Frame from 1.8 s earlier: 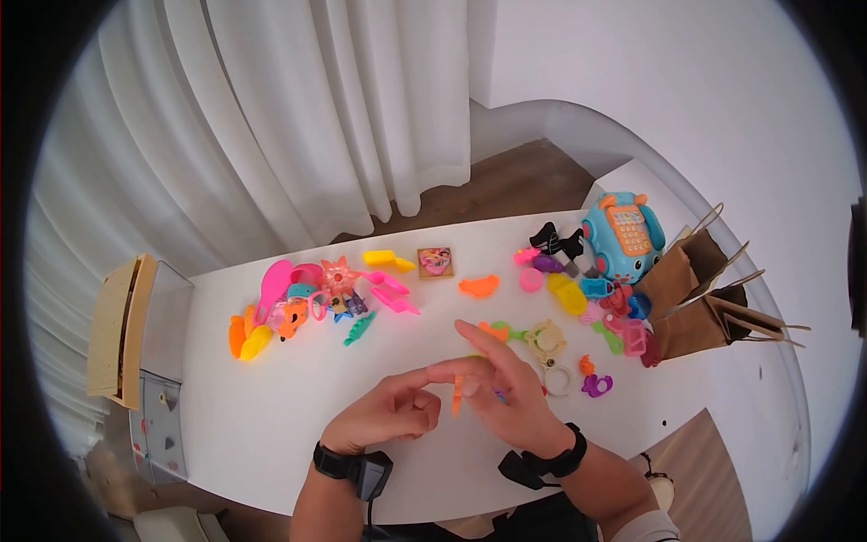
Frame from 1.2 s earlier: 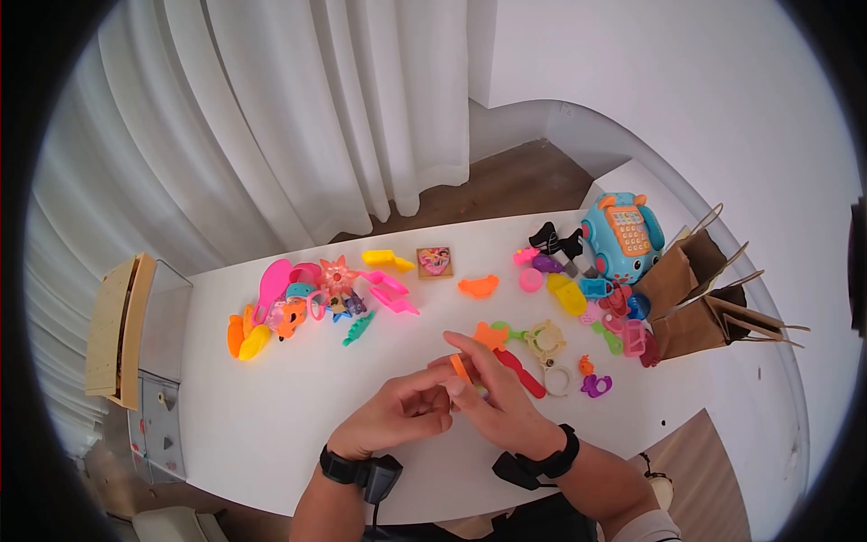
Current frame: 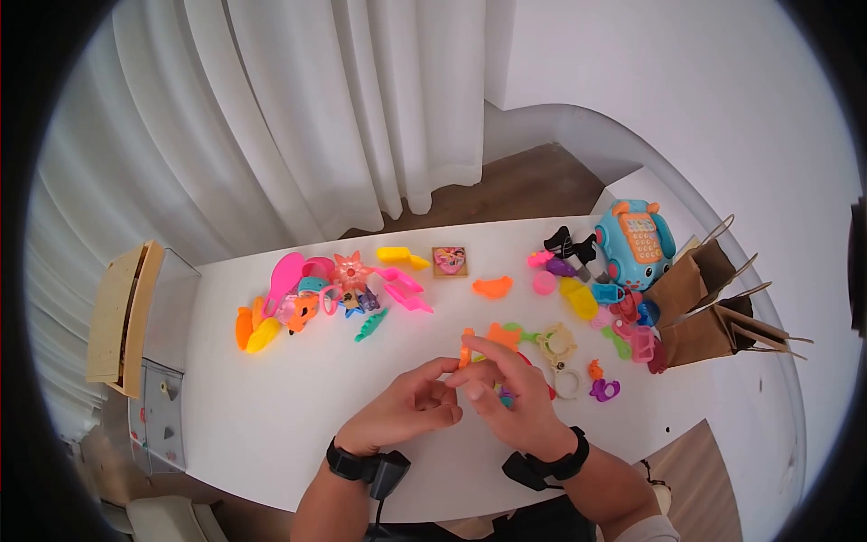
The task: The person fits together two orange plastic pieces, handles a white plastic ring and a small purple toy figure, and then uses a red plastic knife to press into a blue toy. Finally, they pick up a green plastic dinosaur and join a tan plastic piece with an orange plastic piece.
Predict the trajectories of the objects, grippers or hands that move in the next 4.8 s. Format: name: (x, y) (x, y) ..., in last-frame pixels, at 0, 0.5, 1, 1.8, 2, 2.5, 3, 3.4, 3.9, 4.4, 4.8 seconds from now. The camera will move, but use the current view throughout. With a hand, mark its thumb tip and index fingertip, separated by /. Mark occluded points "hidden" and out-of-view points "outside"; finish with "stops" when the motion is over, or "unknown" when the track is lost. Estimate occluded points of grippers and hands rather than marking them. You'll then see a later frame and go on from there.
orange plastic ring toy: (466, 350) (464, 363) (457, 363) (460, 366) (453, 363) (449, 366) (462, 371) (469, 369) (468, 360) (462, 362) (461, 362)
left hand: (455, 412)/(468, 367) (452, 409)/(470, 360) (446, 394)/(459, 371) (457, 385)/(470, 359) (456, 375)/(469, 367) (451, 382)/(465, 379) (448, 379)/(464, 378) (457, 389)/(470, 370) stops

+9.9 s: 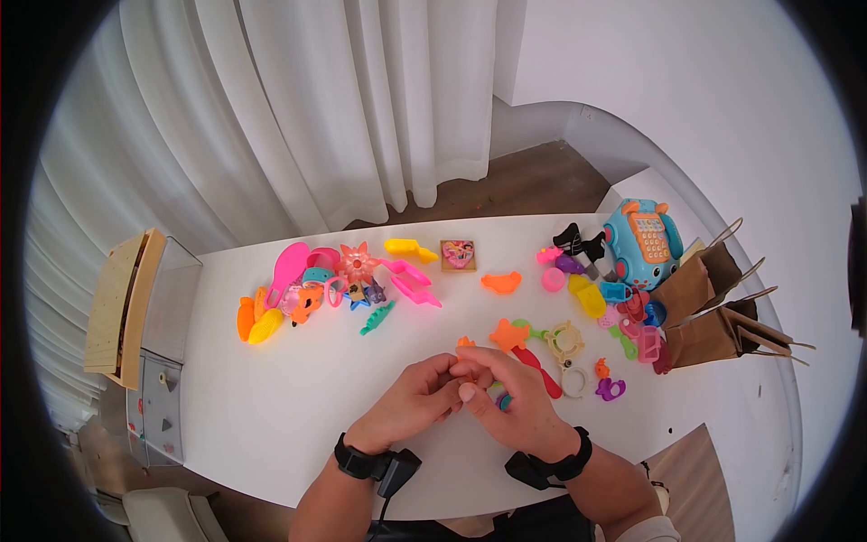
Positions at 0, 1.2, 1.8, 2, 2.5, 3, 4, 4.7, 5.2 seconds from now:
orange plastic ring toy: (465, 347) (466, 346) (466, 346) (466, 346) (467, 345) (468, 370) (468, 370) (466, 378) (473, 376)
right hand: (463, 390)/(463, 353) (463, 391)/(461, 354) (463, 390)/(460, 355) (463, 391)/(459, 355) (459, 396)/(456, 358) (473, 386)/(478, 340) (479, 384)/(492, 323) (491, 368)/(498, 320) (486, 376)/(489, 327)

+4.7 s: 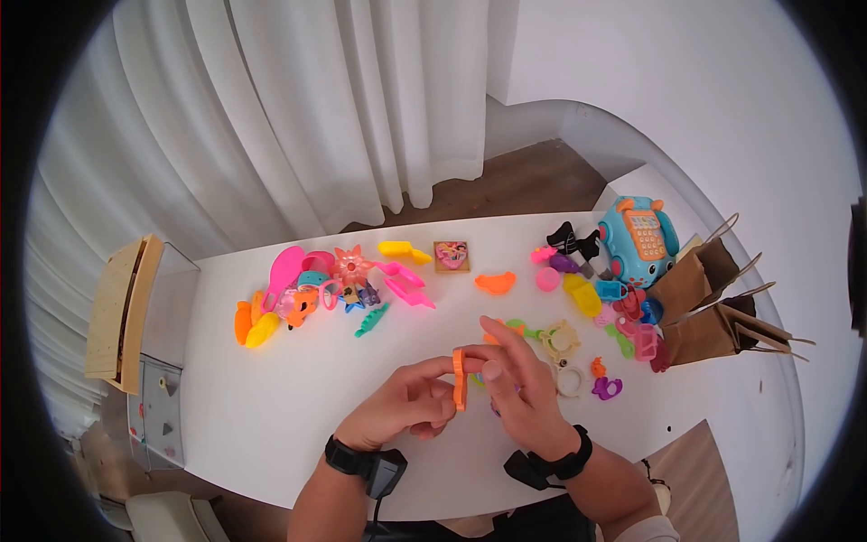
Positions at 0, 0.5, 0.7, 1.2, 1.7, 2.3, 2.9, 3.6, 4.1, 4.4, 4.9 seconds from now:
left hand: (453, 408)/(476, 369) (454, 410)/(479, 362) (454, 412)/(482, 365) (452, 408)/(481, 371) (454, 406)/(481, 357) (455, 403)/(480, 366) (457, 402)/(480, 369) (468, 401)/(483, 381) stops
right hand: (483, 369)/(490, 321) (478, 377)/(481, 328) (482, 369)/(482, 327) (482, 371)/(483, 329) (477, 369)/(476, 335) (480, 369)/(481, 349) (476, 370)/(484, 353) (468, 373)/(476, 357) stops

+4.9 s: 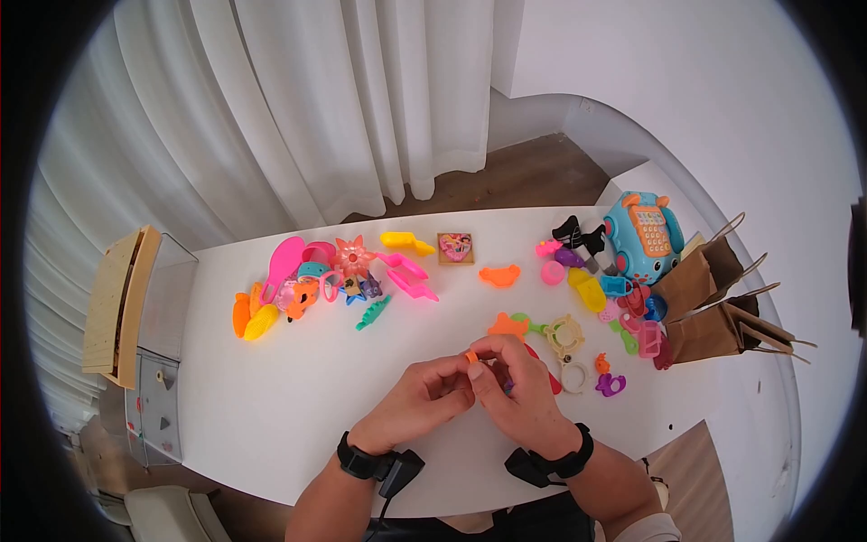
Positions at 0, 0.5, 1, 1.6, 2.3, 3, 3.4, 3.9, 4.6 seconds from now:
orange plastic ring toy: (473, 360) (475, 371) (477, 376) (468, 334) (471, 354) (471, 367) (473, 374) (470, 357) (467, 373)
left hand: (472, 396)/(489, 379) (472, 396)/(488, 373) (469, 397)/(486, 369) (463, 393)/(479, 347) (459, 403)/(482, 342) (457, 406)/(487, 354) (455, 406)/(485, 358) (456, 404)/(484, 351) (453, 394)/(479, 354)
right hand: (473, 369)/(478, 353) (474, 367)/(478, 347) (480, 366)/(480, 342) (490, 365)/(486, 337) (490, 366)/(479, 328) (493, 357)/(485, 318) (502, 350)/(492, 315) (491, 360)/(483, 320) (493, 366)/(486, 320)

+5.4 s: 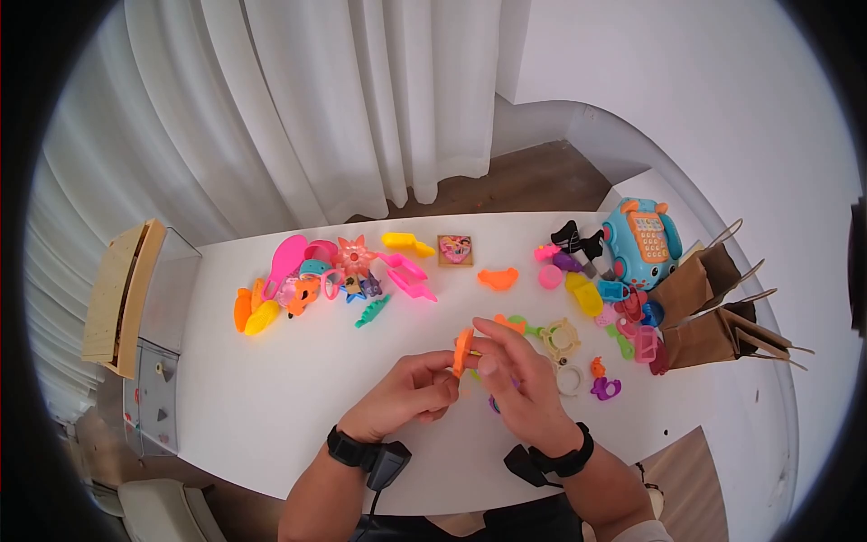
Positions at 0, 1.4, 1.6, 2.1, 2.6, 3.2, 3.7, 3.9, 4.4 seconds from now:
left hand: (453, 394)/(478, 356) (463, 395)/(485, 365) (464, 396)/(487, 368) (467, 399)/(491, 375) (472, 398)/(490, 384) unknown
right hand: (484, 362)/(478, 325) (470, 364)/(475, 329) (469, 365)/(475, 330) (467, 365)/(475, 333) (464, 367)/(474, 336) (463, 367)/(473, 337) (462, 368)/(472, 337) (464, 367)/(471, 338) (481, 352)/(473, 360)

